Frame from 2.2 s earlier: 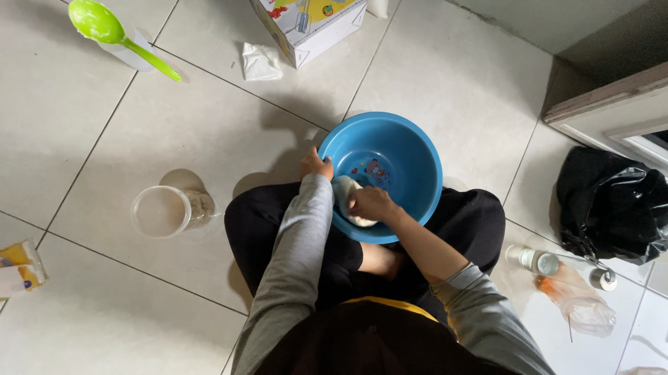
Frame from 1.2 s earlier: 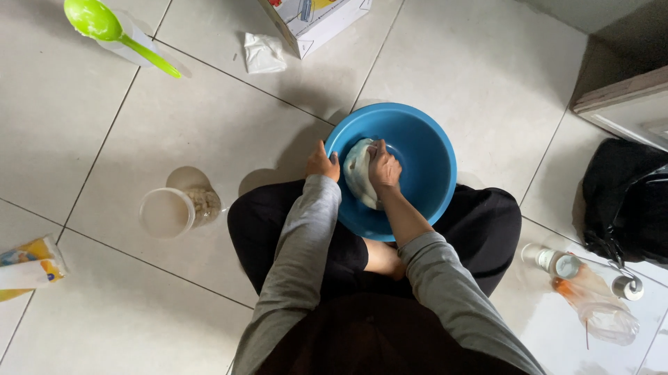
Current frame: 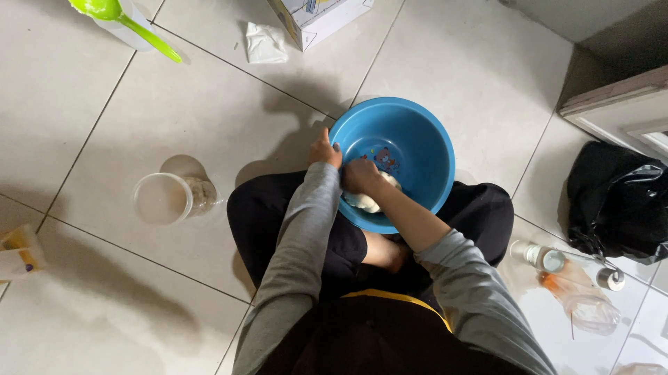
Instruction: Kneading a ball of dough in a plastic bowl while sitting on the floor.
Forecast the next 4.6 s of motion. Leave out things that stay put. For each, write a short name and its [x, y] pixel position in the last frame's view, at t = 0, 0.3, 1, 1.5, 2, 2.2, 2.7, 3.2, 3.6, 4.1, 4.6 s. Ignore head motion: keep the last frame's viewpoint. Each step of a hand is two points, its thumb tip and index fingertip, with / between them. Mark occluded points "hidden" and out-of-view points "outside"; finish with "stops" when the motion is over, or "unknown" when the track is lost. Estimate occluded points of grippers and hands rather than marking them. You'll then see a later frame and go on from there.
white dough ball: [369, 194] [383, 198] [373, 175] [376, 181] [394, 202] [414, 178] [384, 182] [371, 176] [373, 173] [372, 176] [361, 186]
right hand: [340, 181]/[352, 181] [372, 205]/[387, 193] [351, 155]/[374, 151] [357, 162]/[374, 157] [389, 199]/[403, 189] [435, 167]/[443, 170] [385, 198]/[378, 191] [358, 178]/[358, 168] [359, 169]/[359, 158] [406, 144]/[400, 150] [344, 166]/[358, 164]

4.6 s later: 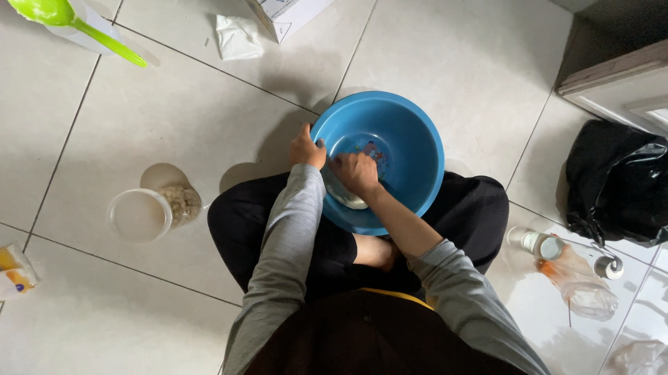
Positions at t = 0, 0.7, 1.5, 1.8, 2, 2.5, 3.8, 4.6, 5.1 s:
white dough ball: [348, 186] [353, 179] [394, 182] [380, 163] [368, 178] [359, 173] [358, 184] [385, 153] [372, 159]
right hand: [328, 167]/[343, 163] [333, 165]/[337, 153] [414, 171]/[423, 171] [397, 150]/[396, 148] [347, 186]/[352, 186] [327, 159]/[334, 156] [328, 175]/[339, 165] [378, 176]/[396, 176] [356, 187]/[353, 188]

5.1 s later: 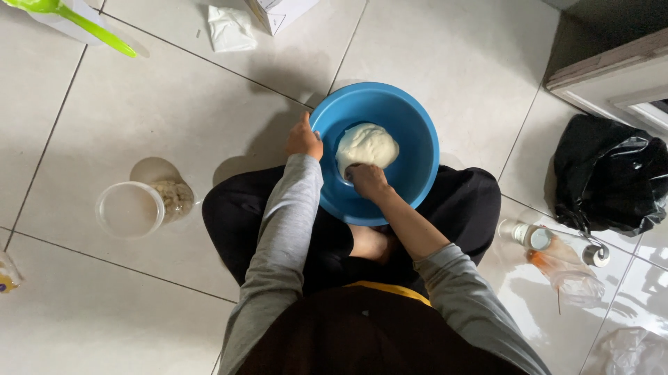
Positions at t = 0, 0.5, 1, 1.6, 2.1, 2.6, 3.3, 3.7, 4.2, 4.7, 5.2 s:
white dough ball: [367, 150] [366, 153] [356, 191] [351, 167] [359, 196] [368, 147] [352, 185] [351, 174] [355, 157] [390, 181] [365, 148]
right hand: [352, 178]/[349, 179] [381, 113]/[380, 124] [335, 185]/[350, 182] [336, 132]/[347, 135] [346, 197]/[351, 177] [356, 162]/[348, 152] [330, 179]/[338, 166] [336, 167]/[343, 149] [337, 135]/[361, 127] [392, 175]/[403, 163] [352, 170]/[349, 166]

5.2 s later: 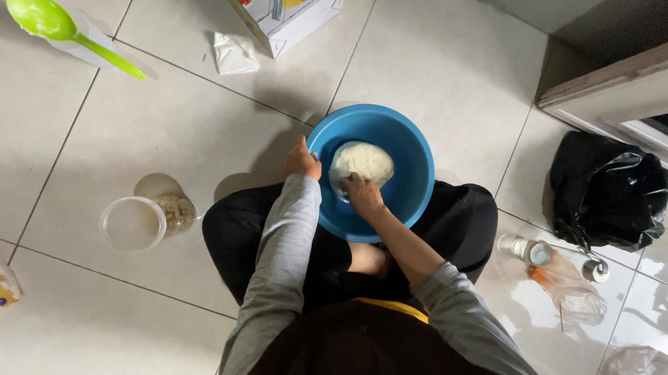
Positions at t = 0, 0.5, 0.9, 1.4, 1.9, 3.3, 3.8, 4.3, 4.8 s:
white dough ball: [361, 168] [359, 170] [358, 169] [369, 206] [361, 184] [364, 164] [365, 168] [359, 201] [355, 175]
left hand: [313, 152]/[302, 138] [313, 154]/[301, 140] [313, 154]/[302, 142] [326, 143]/[309, 138] stops
right hand: [349, 189]/[346, 185] [361, 196]/[363, 195] [340, 137]/[356, 139] [339, 214]/[352, 198] [334, 154]/[345, 153] [349, 187]/[349, 187] [385, 133]/[388, 136] [338, 196]/[349, 196] [334, 154]/[343, 147]

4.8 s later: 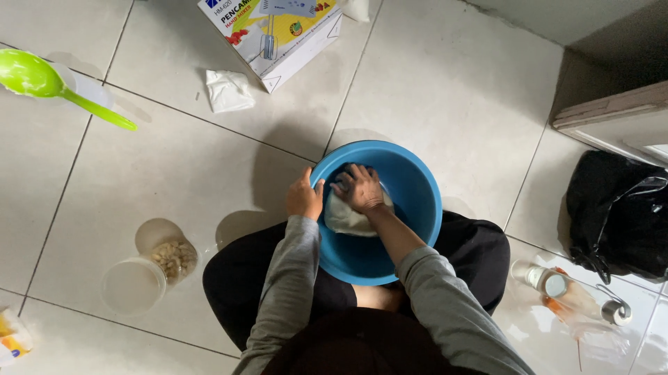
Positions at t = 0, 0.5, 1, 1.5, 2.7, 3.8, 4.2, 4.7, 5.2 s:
white dough ball: [356, 208] [359, 226] [373, 233] [368, 200] [352, 228] [363, 227] [365, 183] [358, 196] [359, 193]
right hand: [333, 187]/[342, 179] [332, 221]/[341, 200] [381, 235]/[393, 218] [344, 224]/[347, 219] [331, 247]/[328, 226] [358, 224]/[363, 210] [354, 212]/[354, 202] [358, 226]/[362, 224] [335, 169]/[343, 169]

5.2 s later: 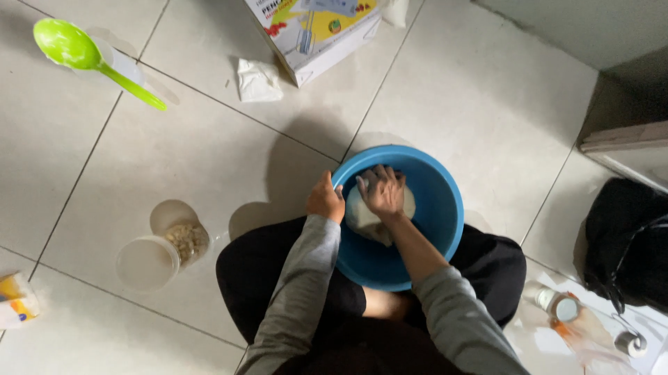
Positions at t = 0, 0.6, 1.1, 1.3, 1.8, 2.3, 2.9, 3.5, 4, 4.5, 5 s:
white dough ball: [380, 208] [379, 245] [377, 226] [377, 219] [382, 238] [403, 241] [379, 216] [368, 212] [362, 219] [366, 211] [388, 258]
left hand: [339, 190]/[327, 178] [338, 190]/[325, 177] [338, 192]/[327, 178] [339, 192]/[328, 179] [342, 187]/[328, 173] [340, 189]/[328, 173] [337, 190]/[326, 178] [340, 191]/[326, 184] [338, 186]/[331, 199] [342, 188]/[327, 188] [344, 190]/[330, 187]
right hand: [358, 183]/[366, 183] [356, 251]/[369, 245] [352, 214]/[362, 204] [354, 192]/[366, 185] [364, 246]/[370, 222] [412, 241]/[420, 225] [386, 247]/[380, 240] [391, 186]/[380, 191] [344, 219]/[346, 210] [348, 197]/[361, 184] [384, 252]/[403, 242]

